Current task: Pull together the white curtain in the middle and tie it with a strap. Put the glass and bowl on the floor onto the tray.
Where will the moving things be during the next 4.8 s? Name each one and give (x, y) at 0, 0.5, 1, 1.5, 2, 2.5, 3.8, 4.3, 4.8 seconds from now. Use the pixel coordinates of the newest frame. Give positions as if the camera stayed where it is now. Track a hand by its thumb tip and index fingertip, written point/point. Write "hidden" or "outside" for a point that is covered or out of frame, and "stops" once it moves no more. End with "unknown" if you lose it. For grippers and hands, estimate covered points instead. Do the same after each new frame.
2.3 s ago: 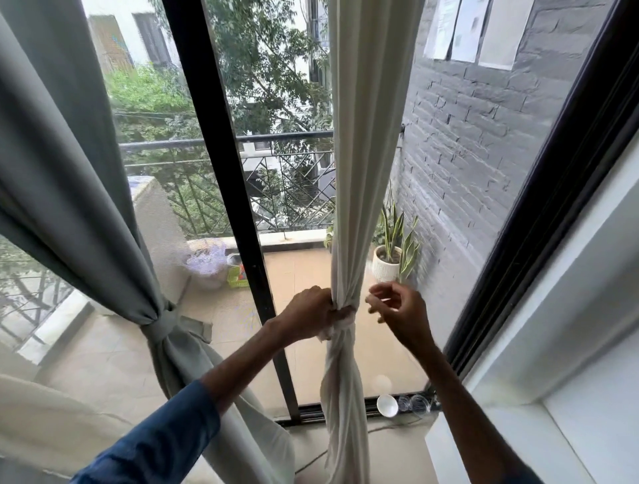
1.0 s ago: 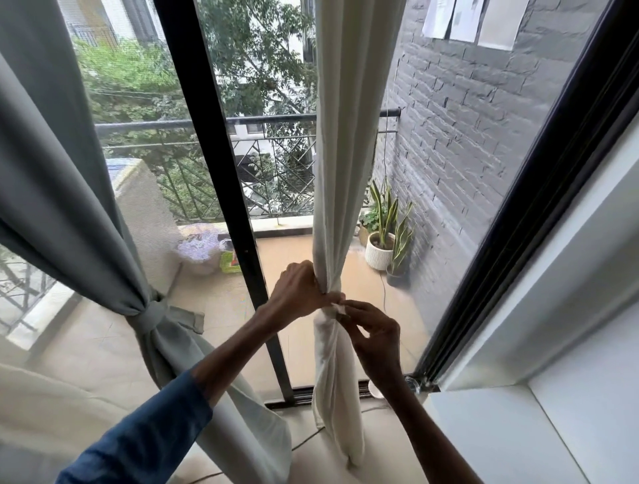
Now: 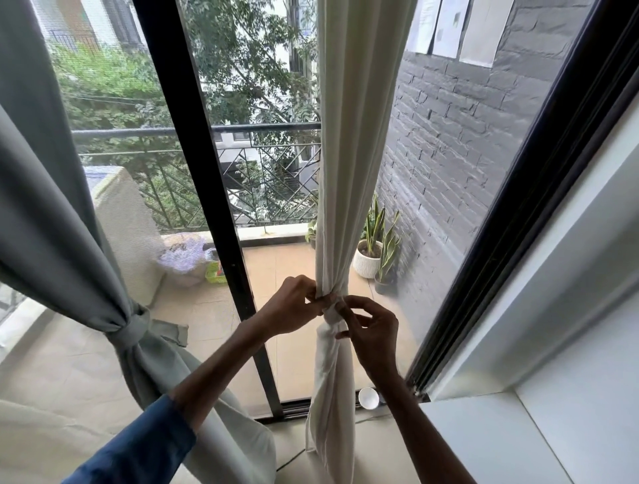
white curtain: (337, 250) (334, 255) (335, 254) (318, 476) stops
small clear drinking glass: (386, 394) (386, 394) (386, 394) (386, 394) (386, 394) (386, 394) (388, 393) (392, 387) (394, 369)
clear glass bowl: (400, 395) (400, 395) (400, 395) (400, 395) (400, 395) (400, 395) (400, 397) (404, 396) (417, 381)
left hand: (335, 293)/(330, 300) (344, 313)/(325, 306) (333, 307)/(317, 310) (385, 392)/(384, 392) (404, 386)/(399, 393) (393, 395)/(389, 403) (383, 391)/(382, 388) (384, 384)/(386, 386) (382, 372)/(380, 378)
right hand: (341, 304)/(341, 302) (336, 311)/(340, 313) (336, 311)/(341, 295) (384, 373)/(384, 366) (436, 400)/(430, 396) (405, 399)/(402, 401) (400, 407)/(396, 411) (400, 403)/(396, 407) (412, 396)/(404, 398)

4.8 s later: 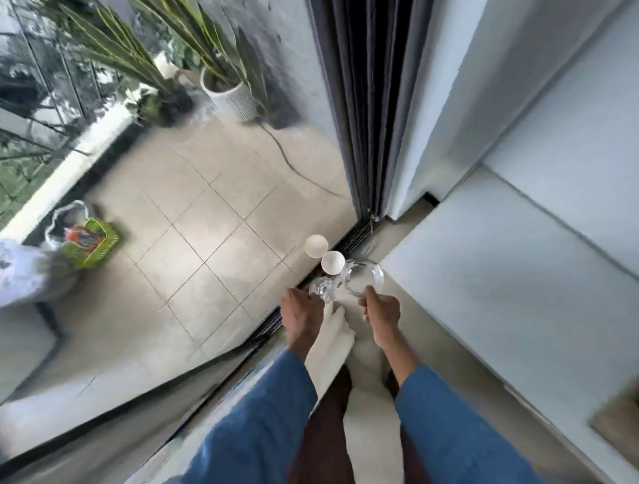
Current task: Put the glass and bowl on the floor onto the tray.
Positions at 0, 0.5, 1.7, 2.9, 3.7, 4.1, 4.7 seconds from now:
small clear drinking glass: (323, 289) (364, 455) outside outside outside stops
clear glass bowl: (362, 277) (447, 474) outside outside outside stops
left hand: (311, 304)/(312, 313) (356, 479)/outside outside outside outside (370, 414)/(363, 410) (321, 310)/(320, 308)
right hand: (366, 290)/(358, 304) outside outside outside outside (424, 430)/(415, 430) (357, 314)/(353, 320)

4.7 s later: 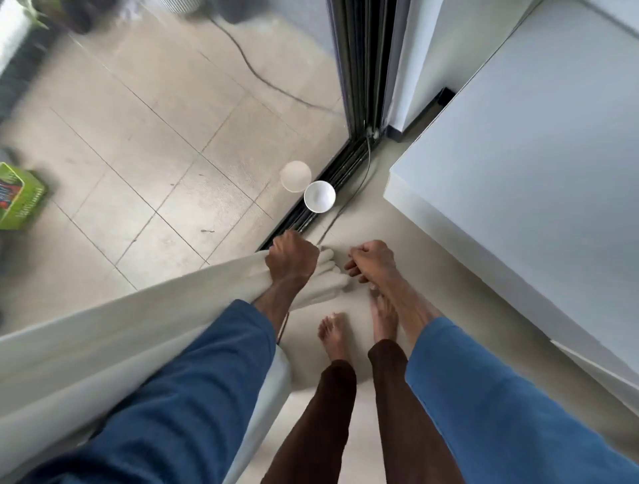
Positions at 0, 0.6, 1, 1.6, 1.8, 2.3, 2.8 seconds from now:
small white bowl: (319, 197) (319, 197) (321, 198) (354, 265) (391, 303) outside outside
left hand: (298, 247)/(297, 246) (307, 233)/(306, 233) (304, 232)/(305, 236) (335, 304)/(330, 315) (362, 358)/(350, 365) outside outside
right hand: (353, 252)/(348, 261) (327, 210)/(328, 220) (330, 210)/(327, 217) (364, 284)/(359, 300) (409, 330)/(401, 353) outside outside

